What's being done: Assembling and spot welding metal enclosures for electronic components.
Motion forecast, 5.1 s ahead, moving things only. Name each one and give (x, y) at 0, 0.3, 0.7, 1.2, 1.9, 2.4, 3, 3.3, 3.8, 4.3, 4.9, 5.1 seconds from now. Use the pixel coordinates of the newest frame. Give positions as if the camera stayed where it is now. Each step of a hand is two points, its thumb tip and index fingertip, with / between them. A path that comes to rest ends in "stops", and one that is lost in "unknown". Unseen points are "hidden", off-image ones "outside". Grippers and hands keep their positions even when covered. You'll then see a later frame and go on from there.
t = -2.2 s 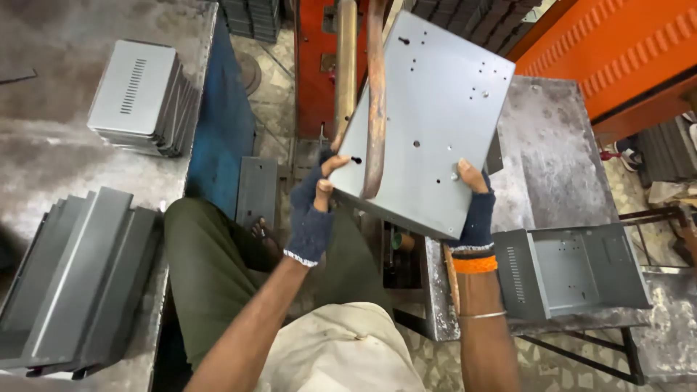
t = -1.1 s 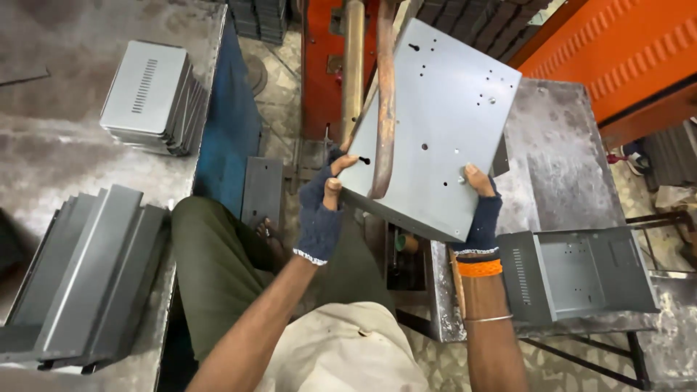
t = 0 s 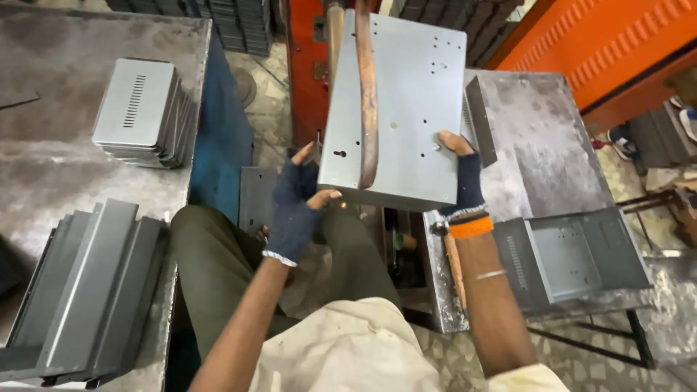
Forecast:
grey metal enclosure with vented ends: (396, 111) (381, 113) (356, 104) (382, 115) (383, 158) (370, 164) (363, 167) (368, 167) (389, 174) (422, 167) (428, 160) (429, 160)
ball-peen hammer with wooden handle: (453, 265) (453, 265) (453, 265) (453, 265) (468, 257) (400, 281) (408, 261) (416, 256) (468, 250) (462, 255) stops
left hand: (344, 191)/(312, 142) (327, 197)/(302, 153) (292, 181)/(270, 142) (328, 180)/(291, 133) (364, 216)/(340, 186) (358, 217)/(330, 187) (357, 214)/(327, 189) (358, 207)/(317, 177) (356, 187)/(329, 150) (365, 188)/(355, 132) stops
right hand: (445, 140)/(435, 134) (427, 146)/(412, 141) (408, 135)/(408, 121) (431, 152)/(413, 143) (454, 247)/(482, 237) (385, 266)/(390, 244) (426, 239)/(409, 239) (411, 238)/(404, 246) (461, 222)/(471, 206) (401, 136)/(414, 154) (409, 141)/(418, 146) (404, 139)/(416, 147)

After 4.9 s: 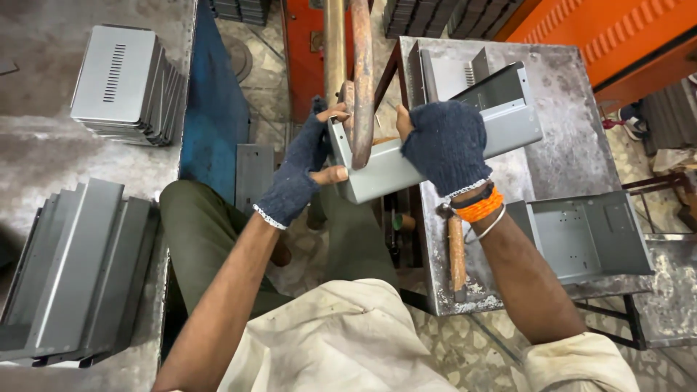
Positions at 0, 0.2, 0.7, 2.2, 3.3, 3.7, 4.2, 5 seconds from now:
grey metal enclosure with vented ends: (425, 147) (426, 147) (419, 150) (353, 225) (428, 221) (428, 208) (425, 207) (321, 232)
ball-peen hammer with wooden handle: (456, 248) (456, 248) (456, 248) hidden hidden (456, 349) (403, 333) (476, 252)
left hand: (354, 171)/(345, 114) (356, 175)/(344, 117) (346, 176)/(336, 118) (285, 182)/(298, 198) (352, 204)/(351, 220) (352, 205)/(357, 225) (359, 209)/(359, 224) (362, 206)/(348, 216)
right hand: (405, 124)/(415, 130) (400, 123)/(413, 132) (397, 119)/(404, 123) (458, 200)/(430, 173) (469, 230)/(471, 239) (440, 330)/(450, 317) (397, 312)/(411, 301) (452, 210)/(438, 188)

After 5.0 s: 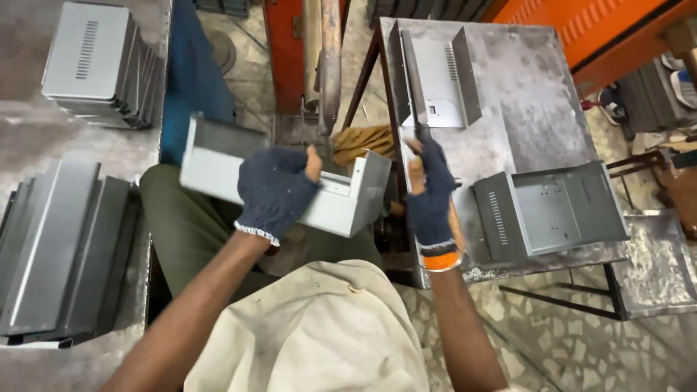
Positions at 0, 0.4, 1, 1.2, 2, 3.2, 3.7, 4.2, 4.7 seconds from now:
grey metal enclosure with vented ends: (285, 183) (256, 176) (229, 89) (216, 72) (202, 69) (205, 55) (217, 53) (262, 181) (576, 201)
left hand: (323, 154)/(312, 168) (306, 150)/(294, 178) (302, 84)/(287, 86) (293, 78)/(281, 80) (284, 65)/(269, 71) (291, 57)/(281, 59) (295, 58)/(288, 64) (323, 148)/(310, 171) (565, 263)/(564, 244)
right hand: (411, 156)/(400, 139) (396, 145)/(362, 167) (318, 144)/(344, 88) (310, 139)/(336, 72) (328, 132)/(341, 69) (327, 95)/(331, 63) (330, 88)/(331, 65) (381, 179)/(372, 129) outside/(667, 252)

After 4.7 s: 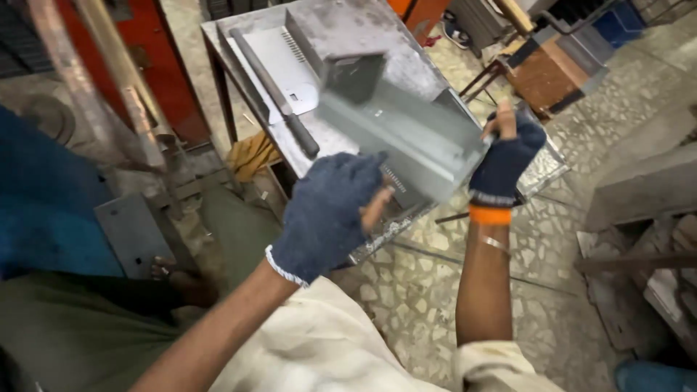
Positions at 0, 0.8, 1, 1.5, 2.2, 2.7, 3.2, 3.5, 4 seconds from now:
grey metal enclosure with vented ends: (401, 128) (416, 127) stops
grey metal enclosure body with holes: outside outside outside outside outside (29, 167) outside outside outside
left hand: (390, 191)/(382, 176) (234, 202)/(226, 204) (51, 244)/(48, 247) outside outside outside outside outside outside
right hand: (507, 106)/(485, 135) (255, 207)/(255, 201) (146, 244)/(139, 240) outside outside (52, 217)/(94, 154) (12, 220)/(78, 157) outside/(51, 170) (1, 158)/(46, 97)

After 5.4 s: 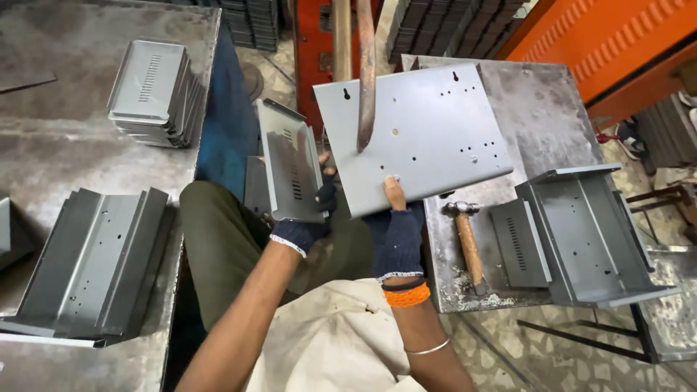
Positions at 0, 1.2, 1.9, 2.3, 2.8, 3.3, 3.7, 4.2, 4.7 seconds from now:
grey metal enclosure body with holes: (414, 136) (410, 136) (414, 98) (411, 91) (412, 85) (413, 84) (414, 85) (399, 105) (409, 95)
grey vented metal end panel: (292, 163) (322, 170) (333, 128) (332, 119) (333, 110) (327, 105) (327, 113) (364, 188) (384, 174)
left hand: (281, 158)/(327, 152) (307, 146)/(326, 167) (369, 194)/(318, 109) (365, 174)/(320, 95) (365, 169)/(315, 95) (361, 171)/(307, 96) (361, 183)/(305, 108) (298, 144)/(320, 106) (325, 131)/(346, 120)
right hand: (390, 186)/(373, 172) (392, 189)/(388, 180) (400, 153)/(394, 145) (401, 144)/(402, 129) (404, 127)/(403, 127) (399, 122)/(402, 125) (393, 130)/(400, 129) (441, 164)/(439, 153) (448, 146)/(435, 149)

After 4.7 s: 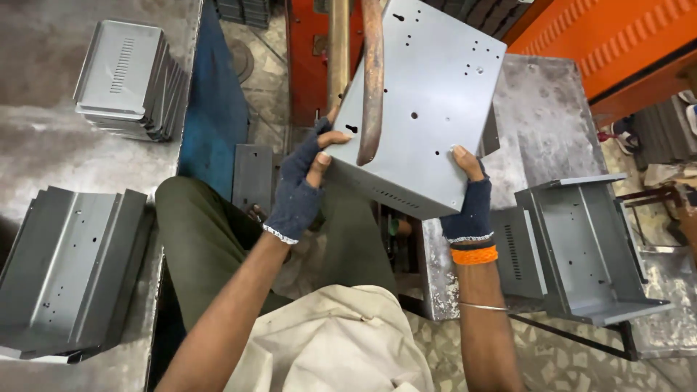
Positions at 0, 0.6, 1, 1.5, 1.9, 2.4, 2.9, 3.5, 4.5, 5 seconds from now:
grey metal enclosure body with holes: (419, 107) (417, 100) (407, 95) (416, 107) (417, 102) (415, 94) (404, 99) (377, 92) (403, 133) (381, 149)
grey vented metal end panel: (390, 194) (390, 190) (382, 185) (380, 194) (383, 194) (406, 186) (385, 189) (350, 185) (346, 199) (336, 210)
left hand: (329, 148)/(351, 135) (326, 153)/(347, 140) (326, 150)/(346, 136) (318, 147)/(337, 132) (317, 146)/(337, 138) (366, 179)/(353, 138) (350, 178)/(312, 124) (307, 168)/(280, 124) (364, 198)/(340, 155) (361, 208)/(324, 164)
right hand: (456, 160)/(441, 161) (456, 148)/(459, 138) (453, 147)/(436, 144) (460, 164)/(449, 157) (442, 161)/(438, 146) (466, 133)/(455, 130) (447, 143)/(432, 142) (424, 150)/(412, 140) (431, 178)/(421, 163) (455, 242)/(487, 225)

